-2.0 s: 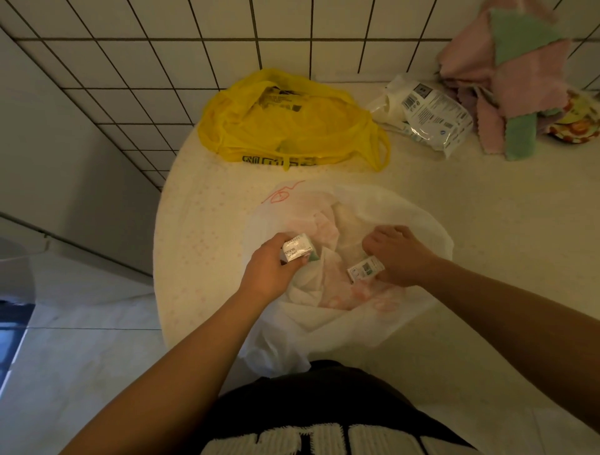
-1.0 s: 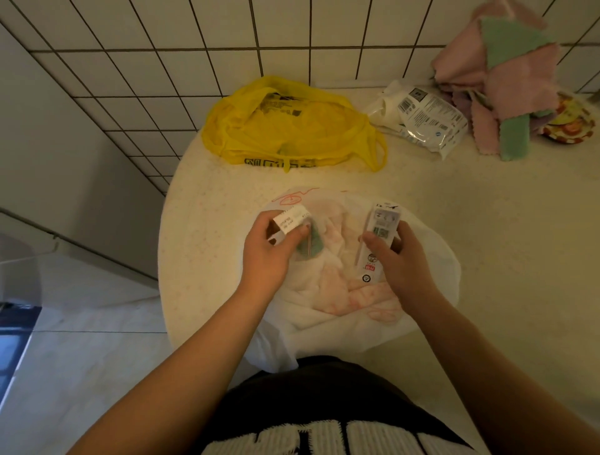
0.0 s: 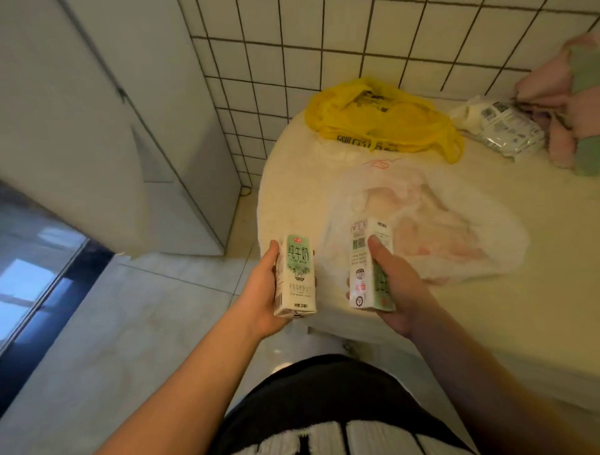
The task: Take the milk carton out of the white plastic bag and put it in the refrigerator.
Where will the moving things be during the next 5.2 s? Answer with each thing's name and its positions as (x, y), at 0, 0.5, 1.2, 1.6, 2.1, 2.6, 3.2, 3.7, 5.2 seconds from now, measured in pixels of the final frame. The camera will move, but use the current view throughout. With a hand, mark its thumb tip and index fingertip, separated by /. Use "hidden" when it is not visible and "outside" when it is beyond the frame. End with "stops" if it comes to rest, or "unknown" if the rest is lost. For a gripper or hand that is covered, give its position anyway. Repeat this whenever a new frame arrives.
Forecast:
green and white milk carton: (296, 276) (115, 430) outside outside outside outside outside (57, 39) (59, 80)
green and white milk carton: (371, 265) (203, 379) outside outside outside outside outside (69, 36) (77, 78)
left hand: (280, 241)/(315, 254) (26, 453)/(87, 438) outside outside outside outside outside outside outside/(3, 39)
right hand: (368, 242)/(346, 247) (143, 407)/(148, 403) outside outside outside outside outside outside (1, 45)/(35, 60)

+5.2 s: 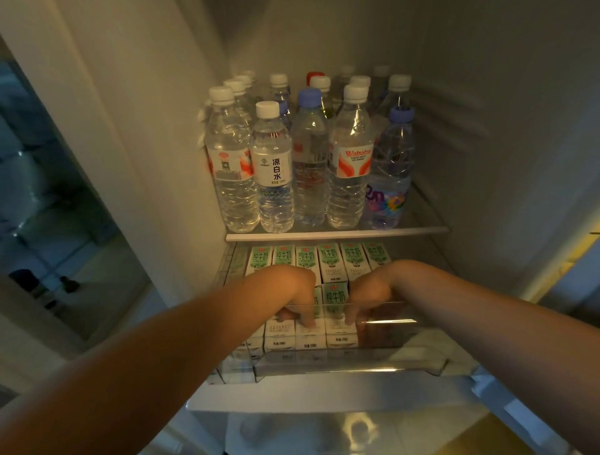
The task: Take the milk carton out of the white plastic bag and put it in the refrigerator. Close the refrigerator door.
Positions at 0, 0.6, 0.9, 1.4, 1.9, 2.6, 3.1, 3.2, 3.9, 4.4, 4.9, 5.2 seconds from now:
green and white milk carton: (310, 319) (307, 256) (307, 256) (307, 256) (307, 256) (307, 256) (307, 256) (307, 256) (307, 256) hidden hidden hidden
green and white milk carton: (339, 315) (330, 255) (330, 255) (330, 255) (330, 255) (330, 255) (330, 255) (330, 255) (330, 255) hidden hidden hidden
clear plastic refrigerator drawer: (347, 328) (352, 322) (352, 325) (348, 297) (337, 261) (342, 289) stops
white refrigerator door: (577, 300) (577, 300) (577, 300) (577, 300) (577, 300) (577, 300) (577, 300) (577, 300) (577, 300) (577, 300) outside (565, 417)
left hand: (310, 324)/(308, 302) (310, 291)/(310, 288) (311, 340)/(304, 303) (310, 306)/(299, 272) (300, 275)/(296, 239) (306, 364)/(285, 321) outside outside unknown
right hand: (341, 328)/(349, 326) (354, 298)/(350, 287) (352, 359)/(361, 310) (349, 326)/(362, 275) (337, 298)/(348, 242) (354, 363)/(367, 305) outside outside unknown

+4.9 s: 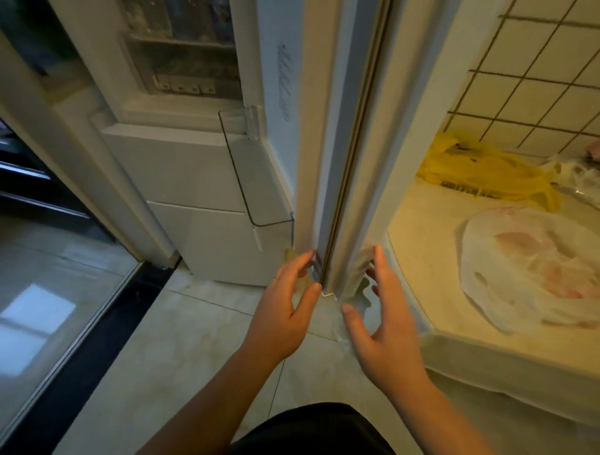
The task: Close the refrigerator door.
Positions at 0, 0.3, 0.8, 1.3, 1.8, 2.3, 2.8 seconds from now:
white refrigerator door: (342, 131) (277, 135) (213, 102) (202, 82) (209, 75) (215, 69) (233, 77)
left hand: (318, 283)/(316, 252) (247, 286)/(235, 257) (115, 275)/(114, 261) (43, 200)/(41, 190) (45, 141)/(51, 140) (79, 100)/(85, 98) (89, 97)/(93, 96)
right hand: (340, 298)/(378, 245) (270, 322)/(278, 261) (144, 288)/(118, 238) (68, 221)/(46, 177) (85, 162)/(74, 120) (118, 138)/(110, 98) (119, 132)/(112, 96)

